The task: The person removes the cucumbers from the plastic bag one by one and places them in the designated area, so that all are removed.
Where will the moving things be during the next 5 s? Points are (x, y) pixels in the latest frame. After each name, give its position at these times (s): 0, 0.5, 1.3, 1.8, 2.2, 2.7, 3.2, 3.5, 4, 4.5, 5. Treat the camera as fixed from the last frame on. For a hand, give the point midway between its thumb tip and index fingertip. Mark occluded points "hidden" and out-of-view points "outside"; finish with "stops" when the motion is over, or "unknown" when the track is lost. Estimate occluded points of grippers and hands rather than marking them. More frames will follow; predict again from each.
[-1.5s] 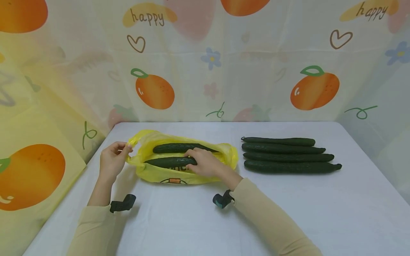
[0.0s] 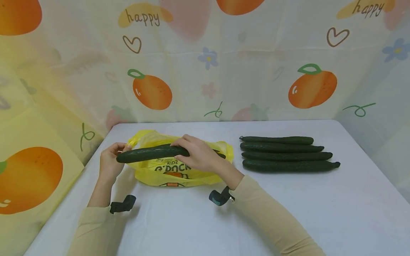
dark green cucumber: (167, 151) (163, 150) (195, 143) (222, 135) (240, 136) (260, 138) (278, 145) (287, 151) (294, 163) (296, 169) (296, 172)
right hand: (170, 152) (167, 151) (196, 141) (220, 136) (236, 138) (257, 140) (275, 146) (283, 151) (288, 163) (289, 170) (288, 173)

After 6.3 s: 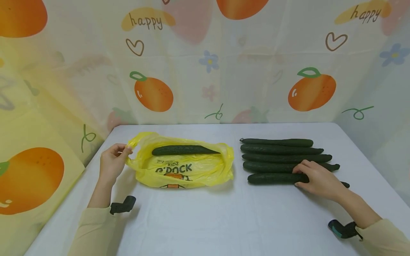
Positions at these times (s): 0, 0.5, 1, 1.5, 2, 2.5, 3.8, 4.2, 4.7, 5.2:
right hand: (290, 180) (290, 179) (286, 168) (278, 158) (260, 151) (239, 147) (185, 139) (180, 141) (179, 148) (183, 147)

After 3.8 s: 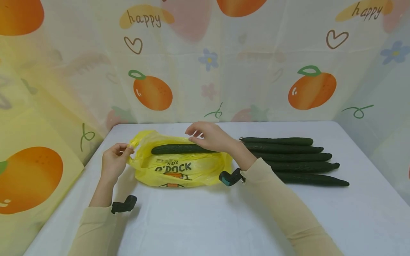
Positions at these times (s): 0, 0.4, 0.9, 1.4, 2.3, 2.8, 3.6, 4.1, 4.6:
right hand: (184, 138) (180, 140) (178, 147) (183, 146) unknown

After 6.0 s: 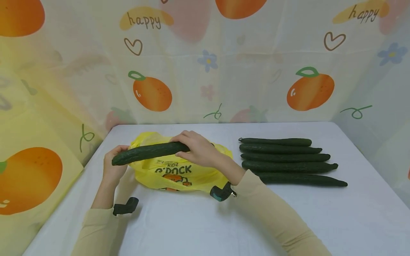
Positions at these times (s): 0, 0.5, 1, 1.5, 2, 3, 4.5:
dark green cucumber: (165, 149) (175, 147) (194, 144) (217, 145) (236, 148) (271, 153) (296, 184)
right hand: (170, 149) (180, 147) (199, 144) (219, 146) (236, 149) (272, 157) (296, 185)

